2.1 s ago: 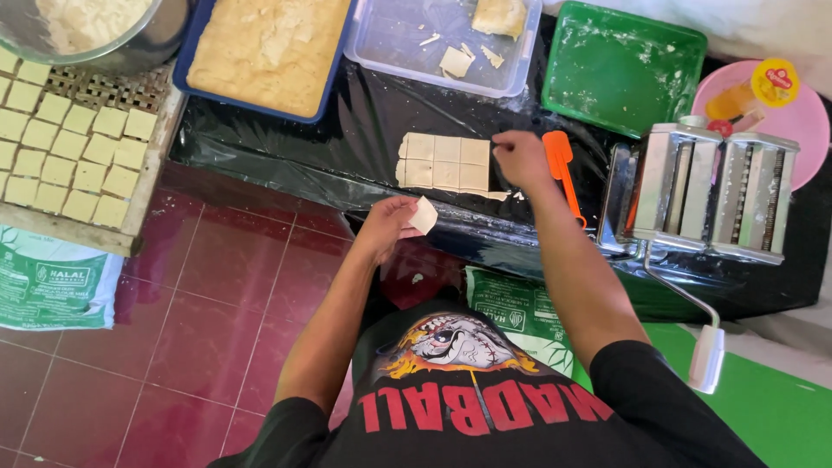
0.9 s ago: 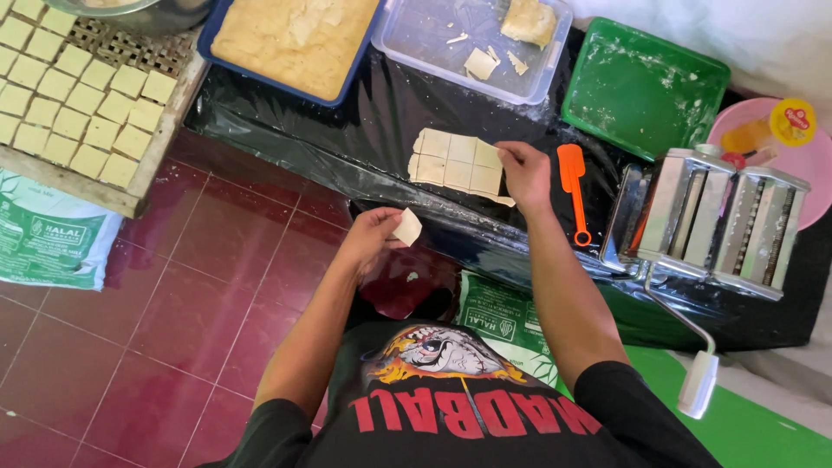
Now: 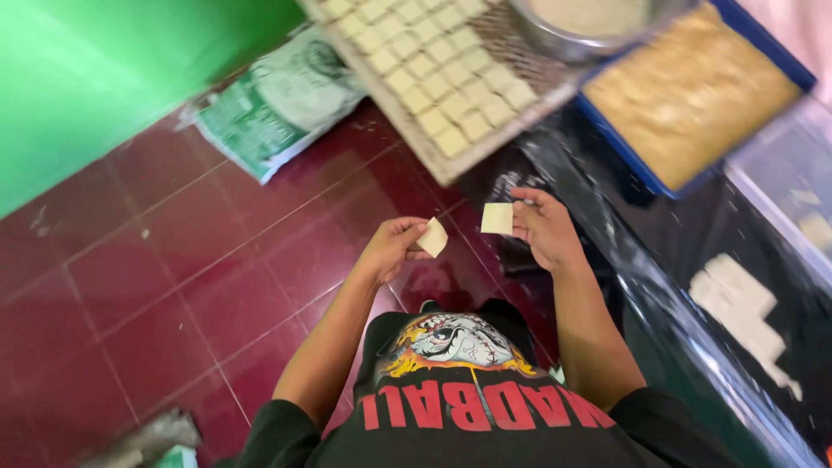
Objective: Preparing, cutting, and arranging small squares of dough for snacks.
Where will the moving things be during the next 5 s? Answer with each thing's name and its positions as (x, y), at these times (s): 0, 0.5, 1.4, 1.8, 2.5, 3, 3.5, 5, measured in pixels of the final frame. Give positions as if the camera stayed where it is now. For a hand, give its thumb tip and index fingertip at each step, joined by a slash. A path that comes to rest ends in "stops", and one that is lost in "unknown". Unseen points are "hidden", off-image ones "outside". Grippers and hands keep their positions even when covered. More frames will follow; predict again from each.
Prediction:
pale dough square: (433, 238) (279, 179) (230, 29) (238, 11) outside outside outside hidden
pale dough square: (497, 218) (340, 121) outside outside outside outside outside hidden
left hand: (423, 224)/(433, 225) (262, 169)/(276, 168) (216, 16)/(230, 22) outside/(241, 7) outside outside outside (403, 186)/(406, 195)
right hand: (517, 204)/(513, 192) (344, 99)/(340, 89) outside outside outside outside outside (406, 235)/(401, 240)

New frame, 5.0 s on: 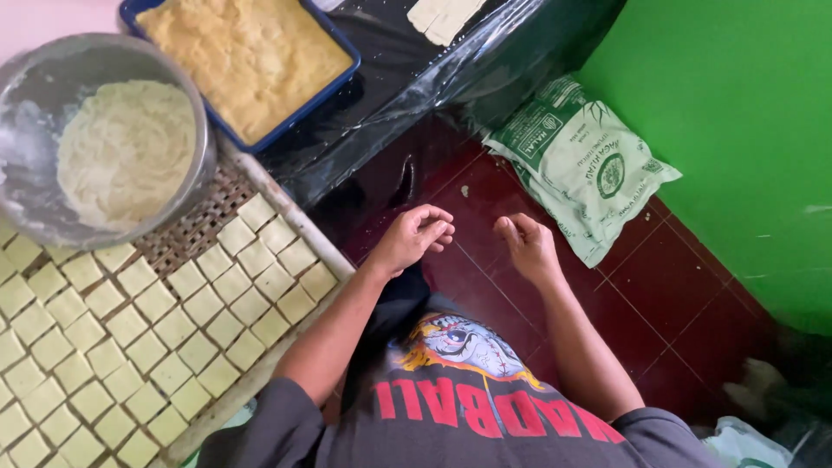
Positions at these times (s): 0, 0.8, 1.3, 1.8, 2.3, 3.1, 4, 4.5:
pale dough square: hidden outside outside outside outside (510, 11) (517, 109) (517, 223)
pale dough square: hidden outside outside outside outside (512, 25) (533, 13) (526, 166)
left hand: (444, 224)/(450, 221) (518, 85)/(517, 81) (525, 47)/(522, 40) (526, 34)/(523, 27) (536, 0)/outside (481, 48)/(486, 40) (480, 123)/(480, 111) (485, 226)/(482, 213)
right hand: (501, 218)/(500, 226) (563, 23)/(561, 15) (525, 7)/outside (535, 5)/outside outside (513, 29)/(511, 13) (534, 0)/outside (516, 150)/(504, 149)

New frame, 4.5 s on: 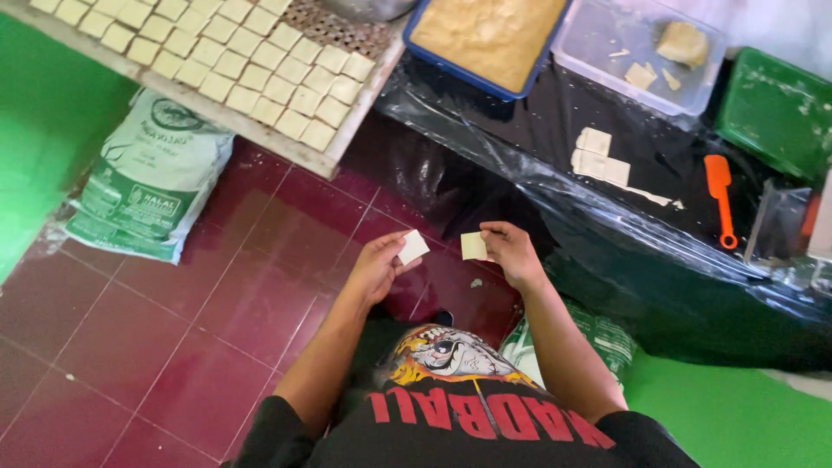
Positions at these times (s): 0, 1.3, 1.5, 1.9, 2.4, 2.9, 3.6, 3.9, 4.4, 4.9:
pale dough square: (411, 247) (1, 123) outside outside outside outside outside outside outside hidden
pale dough square: (474, 246) (94, 53) (64, 16) (58, 0) outside outside outside outside outside hidden
left hand: (402, 240)/(414, 234) (83, 152)/(101, 144) (51, 124)/(69, 116) (24, 74)/(45, 69) (57, 43)/(76, 38) outside/(98, 5) outside/(80, 15) (56, 5)/(83, 18) (158, 107)/(173, 119) (279, 203)/(287, 214)
right hand: (484, 232)/(481, 225) (97, 49)/(105, 44) (70, 11)/(76, 4) (65, 6)/outside outside outside outside outside (202, 146)/(214, 145) (289, 245)/(299, 245)

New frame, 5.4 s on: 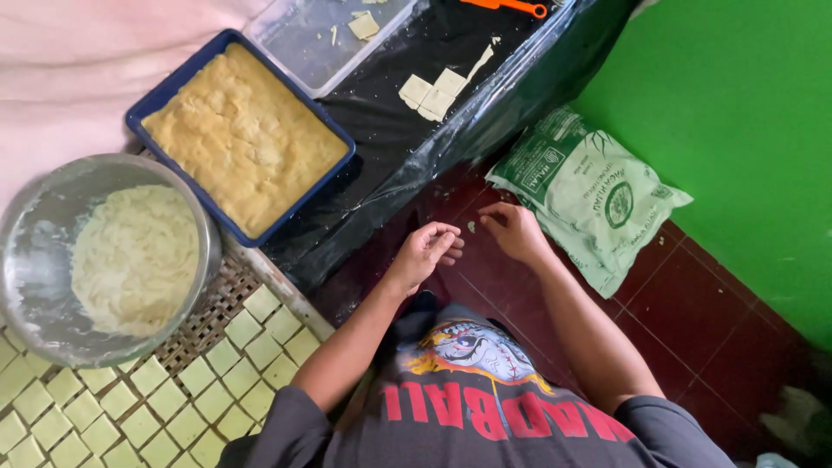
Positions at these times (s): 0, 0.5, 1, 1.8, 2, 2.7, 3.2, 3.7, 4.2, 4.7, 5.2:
pale dough square: (450, 83) (450, 83) (450, 83) (469, 87) (459, 90) (432, 130) (430, 134) (448, 135) (438, 118) (454, 211) (466, 274)
pale dough square: (416, 91) (416, 91) (416, 91) hidden hidden (439, 108) (455, 102) (438, 73) (450, 69) (462, 130) (460, 222)
left hand: (451, 235)/(459, 234) (453, 159)/(457, 156) (456, 145)/(457, 142) (455, 81)/(446, 68) (452, 81)/(447, 68) (419, 117)/(423, 110) (417, 124)/(418, 115) (441, 106)/(433, 98) (433, 90)/(432, 83) (438, 215)/(432, 201) (454, 293)/(444, 279)
right hand: (481, 223)/(480, 213) (474, 72)/(470, 64) (458, 65)/(450, 56) (482, 73)/(477, 68) (467, 72)/(459, 69) (449, 86)/(446, 74) (458, 80)/(450, 76) (446, 54)/(439, 53) (458, 54)/(450, 55) (471, 114)/(459, 112) (464, 225)/(452, 225)

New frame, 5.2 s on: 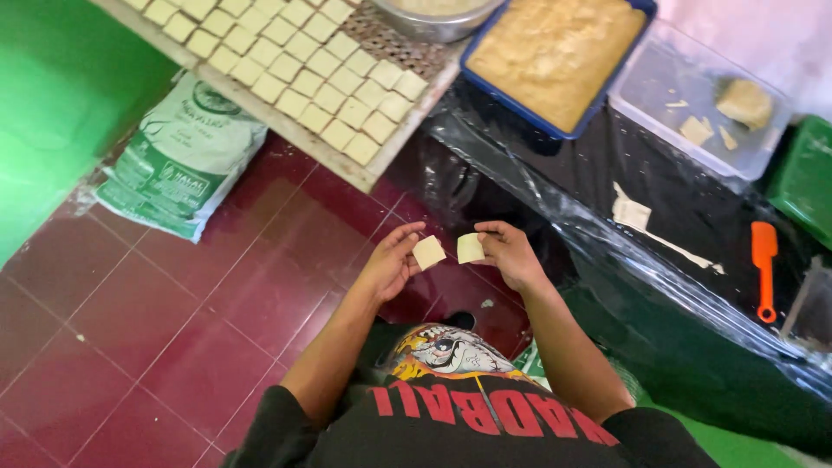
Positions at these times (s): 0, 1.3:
pale dough square: (428, 252) (163, 103)
pale dough square: (471, 247) (211, 52)
left hand: (414, 234)/(424, 225) (137, 93)/(150, 85)
right hand: (481, 234)/(476, 226) (209, 40)/(212, 36)

